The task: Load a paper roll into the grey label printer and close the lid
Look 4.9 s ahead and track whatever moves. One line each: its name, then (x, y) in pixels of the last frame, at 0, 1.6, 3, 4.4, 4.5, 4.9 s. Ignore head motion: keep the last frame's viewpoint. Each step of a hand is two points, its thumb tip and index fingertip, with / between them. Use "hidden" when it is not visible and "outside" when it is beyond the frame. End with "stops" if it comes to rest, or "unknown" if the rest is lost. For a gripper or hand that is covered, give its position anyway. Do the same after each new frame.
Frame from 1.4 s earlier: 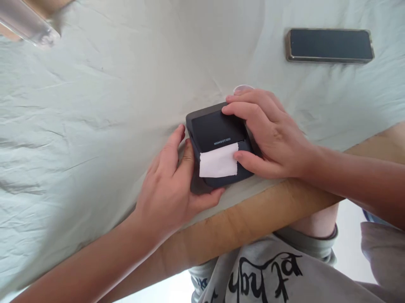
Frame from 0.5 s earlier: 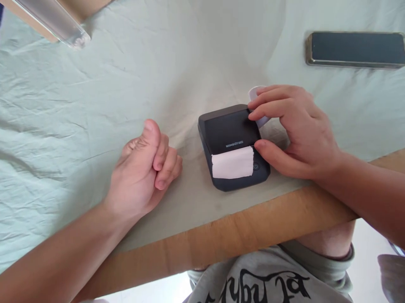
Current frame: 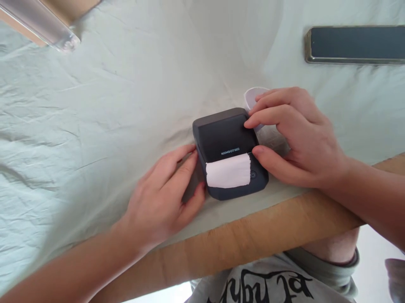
grey label printer: (230, 153) (230, 160) (228, 152) (232, 152) (228, 149) (231, 140)
white paper roll with narrow core: (228, 172) (228, 172) (228, 172) (228, 172) (228, 172) (231, 146)
left hand: (194, 177)/(206, 154) (195, 178)/(207, 147) (211, 207)/(205, 154) (203, 183)/(208, 154) stops
right hand: (253, 146)/(242, 132) (207, 148)/(207, 134) (257, 168)/(236, 142) (248, 132)/(235, 109) (248, 96)/(244, 92) (230, 135)/(229, 132)

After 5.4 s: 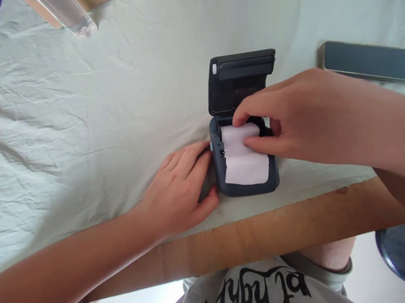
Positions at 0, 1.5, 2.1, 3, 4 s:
white paper roll with narrow core: (242, 143) hidden (311, 87) (329, 83) (329, 83)
thin white paper roll with wide core: (265, 107) (265, 107) (265, 107) (267, 111) (321, 121)

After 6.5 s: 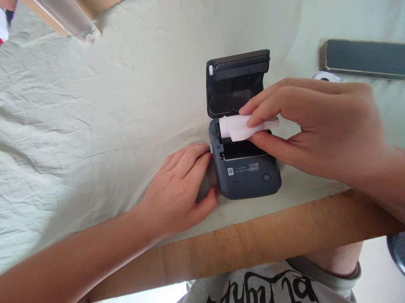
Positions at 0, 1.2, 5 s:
grey label printer: (242, 143) (242, 132) (248, 152)
thin white paper roll with wide core: (244, 127) (247, 156) (251, 172)
left hand: (210, 182)/(215, 157) (205, 184)/(235, 177) (209, 181)/(233, 152)
right hand: (250, 125)/(250, 132) (261, 117)/(275, 101) unknown

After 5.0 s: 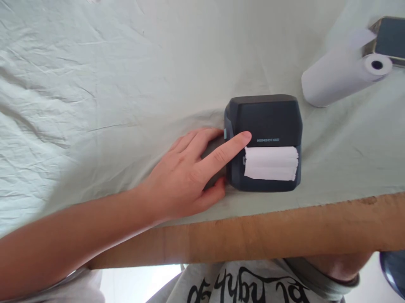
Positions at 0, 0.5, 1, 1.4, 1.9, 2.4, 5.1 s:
grey label printer: (264, 141) (262, 143) (260, 143) (259, 144) (260, 143) (258, 143) (252, 122)
left hand: (215, 169)/(248, 139) (213, 168)/(244, 138) (214, 167)/(245, 139) (215, 175)/(227, 134) (213, 173)/(239, 120) (213, 162)/(235, 136) (209, 161)/(212, 165)

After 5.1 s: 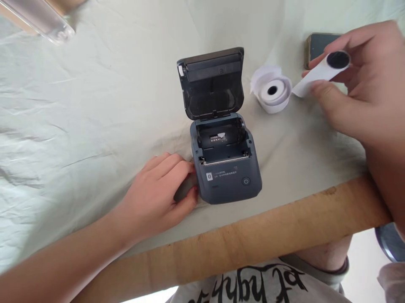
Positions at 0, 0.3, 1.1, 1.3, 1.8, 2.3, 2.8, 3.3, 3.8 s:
white paper roll with narrow core: (271, 90) (271, 90) (261, 113) (268, 115) (322, 98) (305, 103) (301, 108) (291, 117) (281, 113)

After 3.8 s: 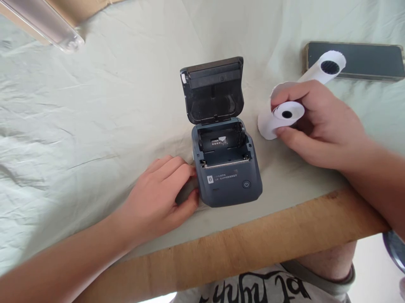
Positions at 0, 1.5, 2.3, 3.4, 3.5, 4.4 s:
grey label printer: (223, 141) (222, 142) (223, 142) (228, 148) (228, 149) (226, 145)
white paper roll with narrow core: (280, 118) (279, 113) (281, 112) (237, 102) (229, 127) (224, 145)
right hand: (271, 129)/(264, 113) (271, 129)/(269, 102) (268, 128)/(277, 83) (234, 128)/(229, 101) (232, 136)/(228, 116) (226, 143)/(226, 150)

